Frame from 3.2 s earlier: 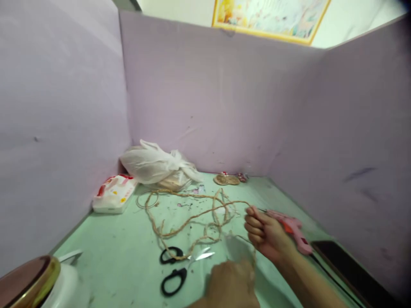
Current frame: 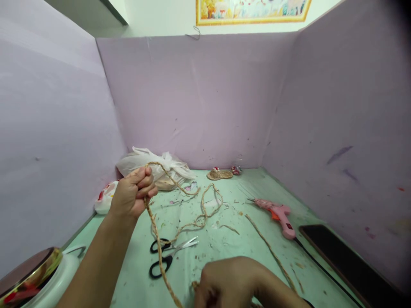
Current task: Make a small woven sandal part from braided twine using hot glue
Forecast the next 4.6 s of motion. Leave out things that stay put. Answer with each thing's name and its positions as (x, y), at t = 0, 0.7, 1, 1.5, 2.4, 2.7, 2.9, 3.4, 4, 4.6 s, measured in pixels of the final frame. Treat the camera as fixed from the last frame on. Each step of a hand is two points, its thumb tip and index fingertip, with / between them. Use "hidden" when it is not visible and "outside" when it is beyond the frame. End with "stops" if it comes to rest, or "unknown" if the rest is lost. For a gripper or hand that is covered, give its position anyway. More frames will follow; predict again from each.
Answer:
long braided twine: (159, 248) (277, 258) (268, 276) (283, 260) (226, 255) (218, 254) (220, 254) (234, 256) (242, 244) (185, 195)
short twine scraps: (207, 208) (207, 208) (207, 208) (215, 195) (246, 179) (254, 175) stops
black-handled scissors: (167, 254) (167, 254) (167, 254) (167, 254) (193, 238) (174, 246) (166, 219) (159, 214) stops
left hand: (146, 171)/(147, 174) outside (222, 238)/(216, 243) (204, 210)/(205, 208) (183, 234)/(186, 233) (159, 257)/(165, 251) (157, 228)/(158, 226) outside (186, 204)/(194, 197) (159, 135)/(152, 129)
right hand: outside (271, 169)/(278, 184) (305, 160)/(310, 176) (303, 157)/(309, 174) unknown

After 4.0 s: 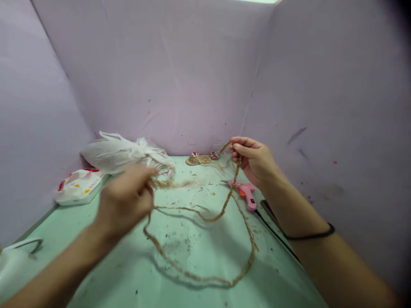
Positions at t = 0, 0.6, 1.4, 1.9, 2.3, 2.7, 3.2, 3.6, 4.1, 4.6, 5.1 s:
long braided twine: (199, 219) (152, 179) (141, 200) (141, 198) (142, 187) (139, 182) (134, 184) stops
left hand: (146, 187)/(157, 180) (122, 117)/(113, 109) (184, 239)/(181, 252) (191, 256)/(185, 267) (136, 221)/(129, 229) (125, 189)/(128, 183) (181, 234)/(187, 236) (182, 241)/(188, 243) (184, 235)/(186, 234) (181, 230)/(185, 217) (180, 226)/(184, 231)
right hand: (232, 148)/(232, 143) (199, 171)/(199, 162) (199, 214)/(194, 215) (199, 209)/(199, 211) (211, 197)/(207, 195) (209, 202)/(205, 206) (194, 225)/(194, 220) (194, 217)/(197, 213) (192, 221)/(191, 218) (192, 227)/(188, 224) (191, 234)/(186, 231)

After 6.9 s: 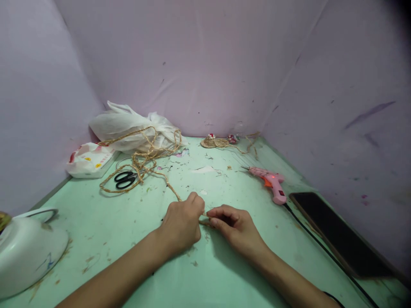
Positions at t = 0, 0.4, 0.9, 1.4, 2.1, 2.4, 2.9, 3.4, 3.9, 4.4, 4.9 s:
left hand: (190, 214)/(198, 213) (191, 201)/(192, 207) (197, 218)/(204, 203) (198, 213)/(204, 214) (197, 209)/(203, 211) (199, 213)/(207, 209) (200, 216)/(205, 208) (199, 217)/(198, 224) (196, 213)/(196, 218) (201, 215)/(200, 216) (197, 215)/(204, 204)
right hand: (211, 219)/(206, 216) (212, 217)/(208, 214) (216, 214)/(210, 213) (213, 214)/(209, 205) (219, 210)/(214, 211) (221, 207)/(215, 207) (220, 208)/(212, 209) (218, 210)/(212, 213) (218, 214)/(213, 204) (215, 214)/(209, 212) (216, 213)/(211, 213)

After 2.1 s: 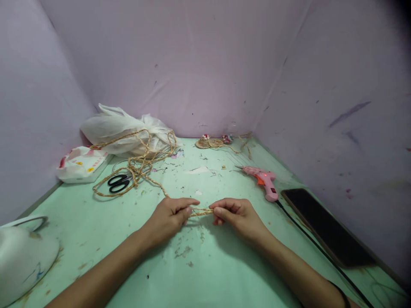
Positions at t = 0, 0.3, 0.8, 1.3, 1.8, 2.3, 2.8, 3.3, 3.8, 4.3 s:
left hand: (191, 210)/(198, 211) (194, 214)/(201, 210) (194, 217)/(200, 208) (193, 218)/(193, 225) (191, 214)/(191, 218) (195, 216)/(195, 217) (191, 216)/(198, 205) (195, 218)/(203, 207) (196, 220)/(205, 213) (191, 218)/(198, 217)
right hand: (212, 210)/(208, 211) (214, 207)/(209, 207) (214, 208)/(206, 209) (212, 210)/(207, 214) (212, 213)/(207, 204) (210, 214)/(203, 212) (210, 213)/(206, 213) (209, 208)/(210, 213) (209, 213)/(207, 219) (208, 215)/(205, 213)

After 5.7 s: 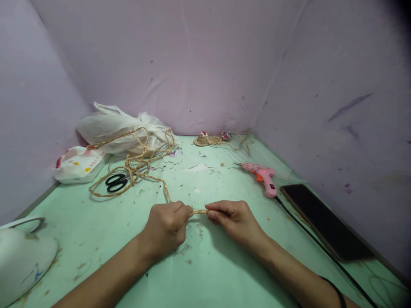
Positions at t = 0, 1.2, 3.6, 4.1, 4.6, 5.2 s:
small woven sandal with beads: (207, 139) (207, 139) (207, 139) (204, 139) (204, 152) (200, 196)
left hand: (187, 213)/(191, 218) (194, 219)/(191, 224) unknown
right hand: (209, 214)/(201, 211) (205, 220)/(198, 223) (237, 138)/(238, 135) (208, 141)/(208, 138) (205, 158)/(210, 150) (214, 209)/(208, 210)

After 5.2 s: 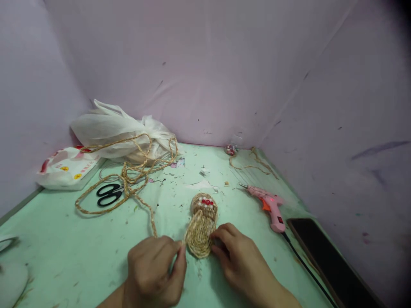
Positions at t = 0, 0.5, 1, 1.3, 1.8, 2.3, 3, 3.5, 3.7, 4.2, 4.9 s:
long braided twine: (134, 180) (137, 183) (134, 183) (135, 182) (146, 180) (154, 182) (150, 182) (130, 191) (129, 191) (121, 192) (120, 188)
left hand: (180, 245)/(181, 253) (191, 235)/(190, 248) (195, 231)/(194, 243) (195, 233)/(194, 245) (192, 235)/(191, 244) (194, 230)/(189, 234) (176, 240)/(173, 249) (197, 238)/(197, 248) (194, 236)/(194, 243) (184, 236)/(188, 239) (178, 246)/(185, 250)
right hand: (217, 243)/(209, 242) (230, 217)/(228, 214) (214, 204)/(214, 202) (208, 205)/(209, 204) (212, 205)/(208, 205) (212, 205)/(207, 203) (223, 191)/(222, 193) (199, 227)/(196, 244) (202, 229)/(201, 242) (197, 236)/(195, 236) (198, 227)/(192, 220)

